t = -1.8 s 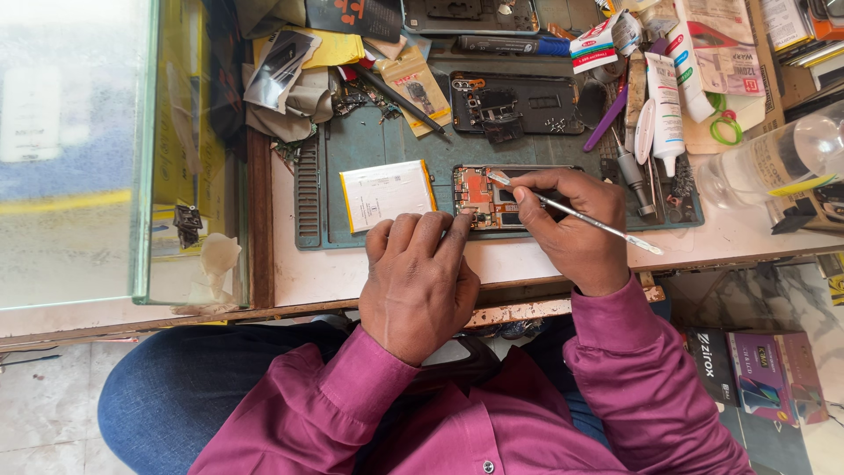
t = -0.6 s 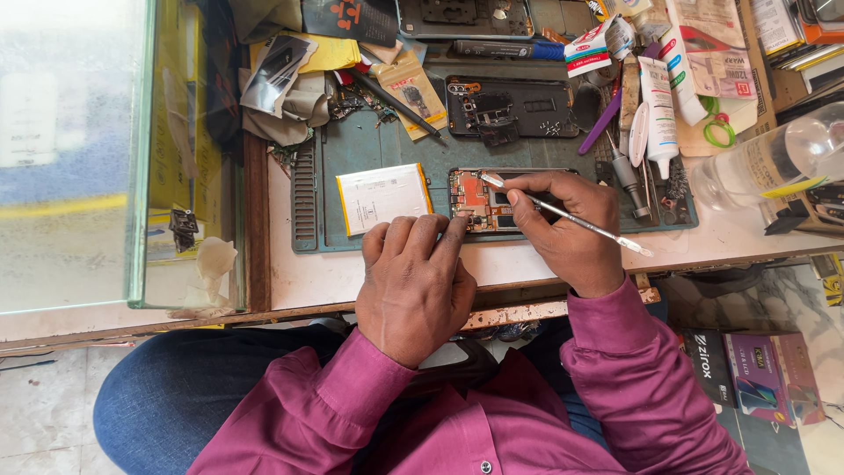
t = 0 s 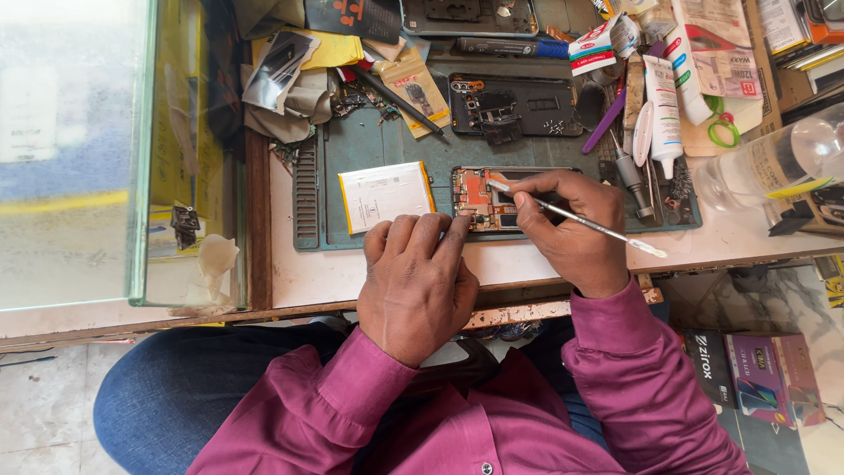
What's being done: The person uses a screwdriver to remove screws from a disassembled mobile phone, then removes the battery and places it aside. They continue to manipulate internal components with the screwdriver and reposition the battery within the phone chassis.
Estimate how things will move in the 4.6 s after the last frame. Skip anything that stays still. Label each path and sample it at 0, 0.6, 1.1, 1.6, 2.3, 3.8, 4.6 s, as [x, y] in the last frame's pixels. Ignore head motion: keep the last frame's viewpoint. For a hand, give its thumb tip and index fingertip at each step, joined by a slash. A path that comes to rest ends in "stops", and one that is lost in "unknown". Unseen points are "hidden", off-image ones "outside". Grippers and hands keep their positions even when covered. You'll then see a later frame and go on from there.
metal pry tool: [576, 218] [574, 222] [574, 222] [581, 220] [577, 225] [568, 234] [557, 240]
right hand: [518, 197]/[517, 187] [517, 201]/[519, 191] [519, 203]/[519, 194] [521, 200]/[523, 192] [515, 196]/[520, 190] [506, 215]/[505, 202] [500, 222]/[498, 206]

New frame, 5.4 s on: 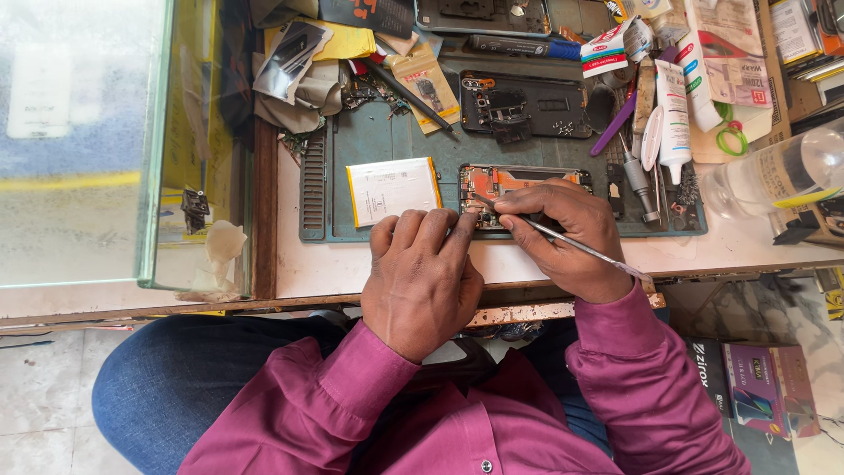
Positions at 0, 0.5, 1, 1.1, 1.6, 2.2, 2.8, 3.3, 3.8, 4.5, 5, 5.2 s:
metal pry tool: [559, 236] [550, 240] [550, 237] [554, 237] [565, 231] [562, 230] [563, 229] [565, 233] [566, 225] [563, 222] [549, 220] [548, 219]
right hand: [504, 221]/[504, 204] [498, 229]/[492, 205] [498, 228]/[492, 201] [499, 228]/[493, 203] [511, 216]/[506, 200] [508, 216]/[506, 198] [508, 215]/[506, 198] [508, 218]/[507, 202] [513, 206]/[510, 189] [520, 202]/[516, 183] [509, 207]/[504, 185] [508, 207]/[501, 184]

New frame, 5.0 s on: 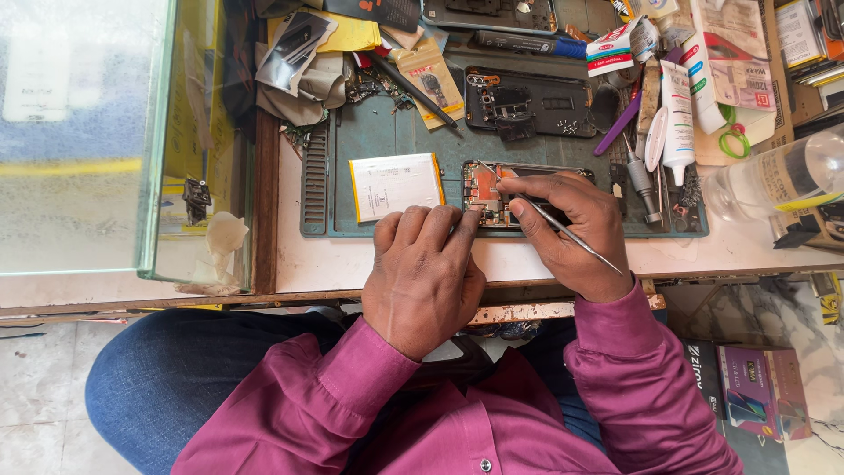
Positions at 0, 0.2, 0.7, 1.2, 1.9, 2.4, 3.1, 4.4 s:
metal pry tool: [551, 219] [550, 218] [548, 220] [551, 218] [568, 222] [574, 222] [576, 224] [581, 228]
right hand: [512, 205]/[507, 182] [511, 206]/[504, 181] [512, 204]/[504, 185] [512, 205]/[503, 182] [530, 201]/[525, 180] [532, 200]/[530, 181] [530, 198]/[531, 186] [537, 205]/[536, 194]

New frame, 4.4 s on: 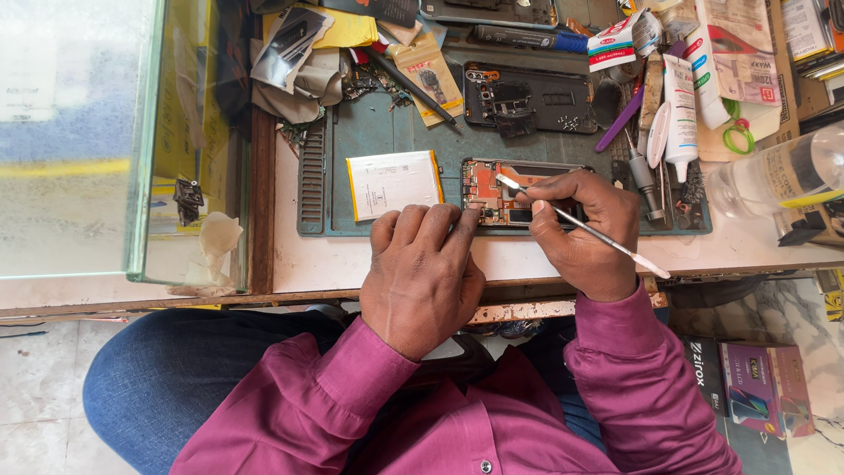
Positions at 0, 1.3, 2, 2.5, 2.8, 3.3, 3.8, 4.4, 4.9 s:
metal pry tool: [582, 226] [583, 218] [575, 210] [572, 224] [582, 233] [596, 231] [653, 240] [632, 239] [656, 233]
left hand: [466, 266]/[472, 204] [464, 257]/[473, 202] [474, 230]/[474, 179] [480, 232]/[477, 167] [481, 239]/[476, 176] [473, 244]/[468, 199] [469, 245]/[461, 201] [472, 244]/[446, 199] [471, 248]/[463, 196]
right hand: [537, 202]/[536, 191] [538, 191]/[537, 185] [528, 179]/[523, 174] [530, 190]/[526, 184] [537, 193]/[532, 185] [568, 199]/[560, 180] [641, 192]/[624, 175] [617, 188]/[606, 180] [639, 205]/[637, 173]

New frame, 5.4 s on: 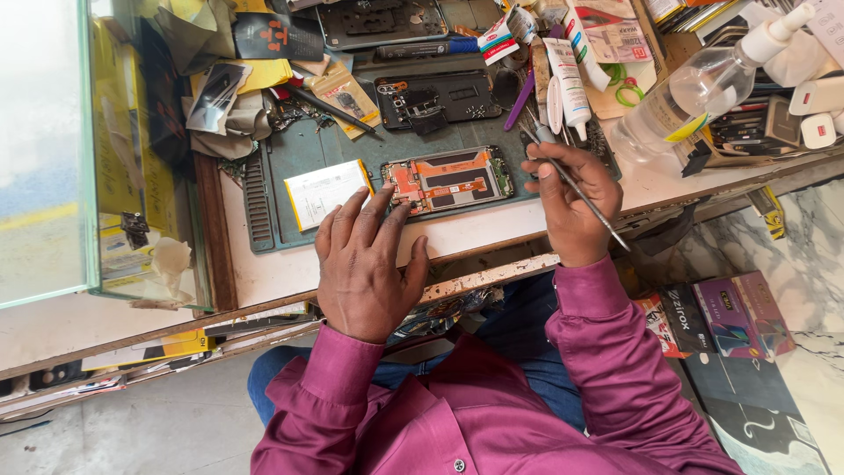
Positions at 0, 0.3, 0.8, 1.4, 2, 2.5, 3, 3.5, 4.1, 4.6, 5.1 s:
metal pry tool: [576, 189] [580, 187] [580, 179] [581, 164] [589, 163] stops
right hand: [544, 165]/[546, 147] [546, 165]/[535, 159] [540, 160]/[532, 164] [538, 149]/[527, 163] [551, 149]/[537, 161] [545, 149]/[534, 161] [546, 150]/[536, 159] [545, 149]/[537, 159] [558, 150]/[547, 164] [548, 153]/[541, 166] [544, 152]/[538, 166]

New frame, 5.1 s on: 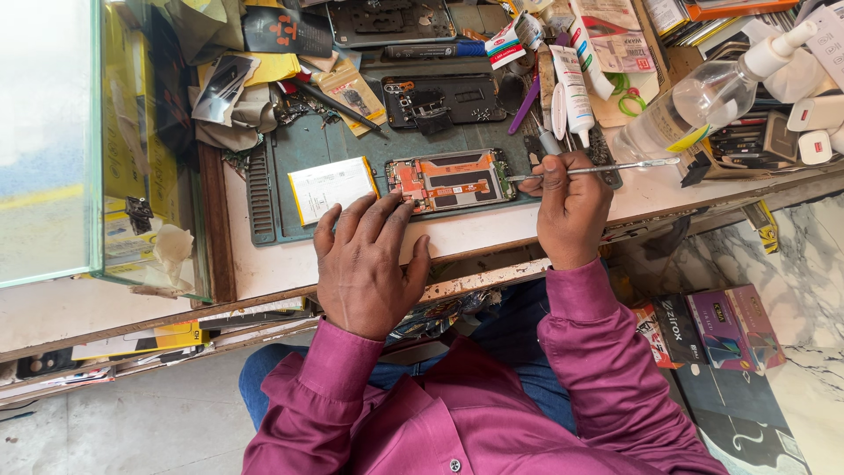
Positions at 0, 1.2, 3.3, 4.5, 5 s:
metal pry tool: [592, 170] [595, 169] [514, 128] stops
left hand: [420, 239]/[407, 199] [420, 240]/[407, 199] [441, 234]/[402, 179] [435, 228]/[400, 179] [435, 227]/[398, 180]

